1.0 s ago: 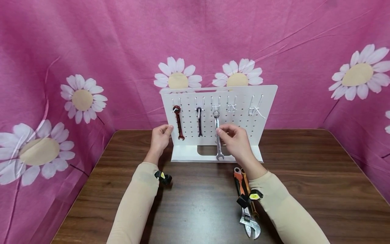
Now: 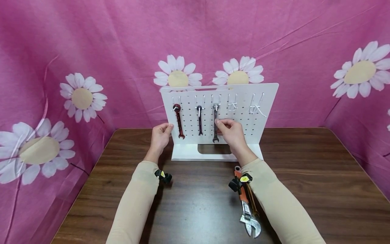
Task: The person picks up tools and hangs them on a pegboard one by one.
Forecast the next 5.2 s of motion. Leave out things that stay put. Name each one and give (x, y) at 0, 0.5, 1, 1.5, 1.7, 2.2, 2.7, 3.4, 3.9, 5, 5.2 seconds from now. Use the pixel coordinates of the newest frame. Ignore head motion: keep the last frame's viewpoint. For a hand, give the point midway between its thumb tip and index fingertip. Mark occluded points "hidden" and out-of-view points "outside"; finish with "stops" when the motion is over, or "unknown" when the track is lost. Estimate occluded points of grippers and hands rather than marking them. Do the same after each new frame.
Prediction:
gold combination wrench: (250, 194) (250, 194) (250, 194) (250, 194) (250, 194) (250, 194) (250, 194) (250, 194) (250, 192) (254, 188) (253, 184)
right hand: (220, 122) (226, 128) (234, 139) (239, 147) (241, 150) (246, 157) (251, 167) (254, 185) (254, 190) (254, 185) (253, 181)

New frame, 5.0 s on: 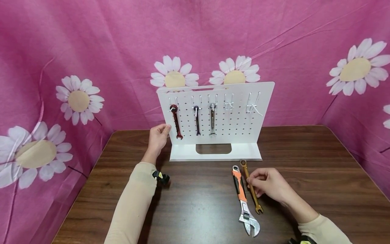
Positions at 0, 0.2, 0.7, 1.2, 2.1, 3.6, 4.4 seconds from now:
gold combination wrench: (251, 187) (251, 183) (249, 173) (245, 160) (239, 134) (228, 122) (228, 118)
right hand: (252, 184) (251, 180) (251, 168) (247, 156) (243, 131) (233, 120) (241, 136)

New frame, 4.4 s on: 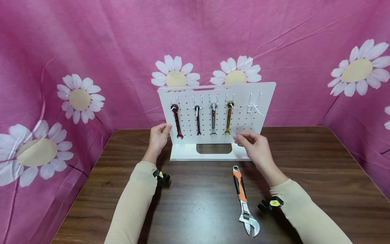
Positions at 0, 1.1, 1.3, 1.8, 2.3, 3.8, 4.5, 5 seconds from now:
orange-handled adjustable wrench: (244, 201) (244, 201) (244, 201) (244, 201) (244, 201) (252, 192) (256, 178) (262, 159)
right hand: (242, 136) (252, 161) (252, 166) (249, 178) (247, 189) (251, 182) (257, 169) (265, 152)

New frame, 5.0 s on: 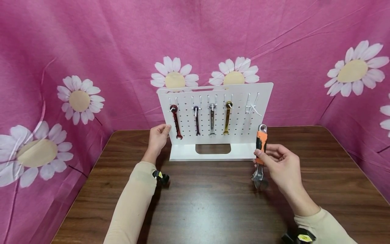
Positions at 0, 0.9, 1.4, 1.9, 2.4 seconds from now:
orange-handled adjustable wrench: (260, 158) (256, 143) (252, 136) (250, 130) (248, 127)
right hand: (263, 151) (260, 137) (256, 131) (254, 125) (254, 123)

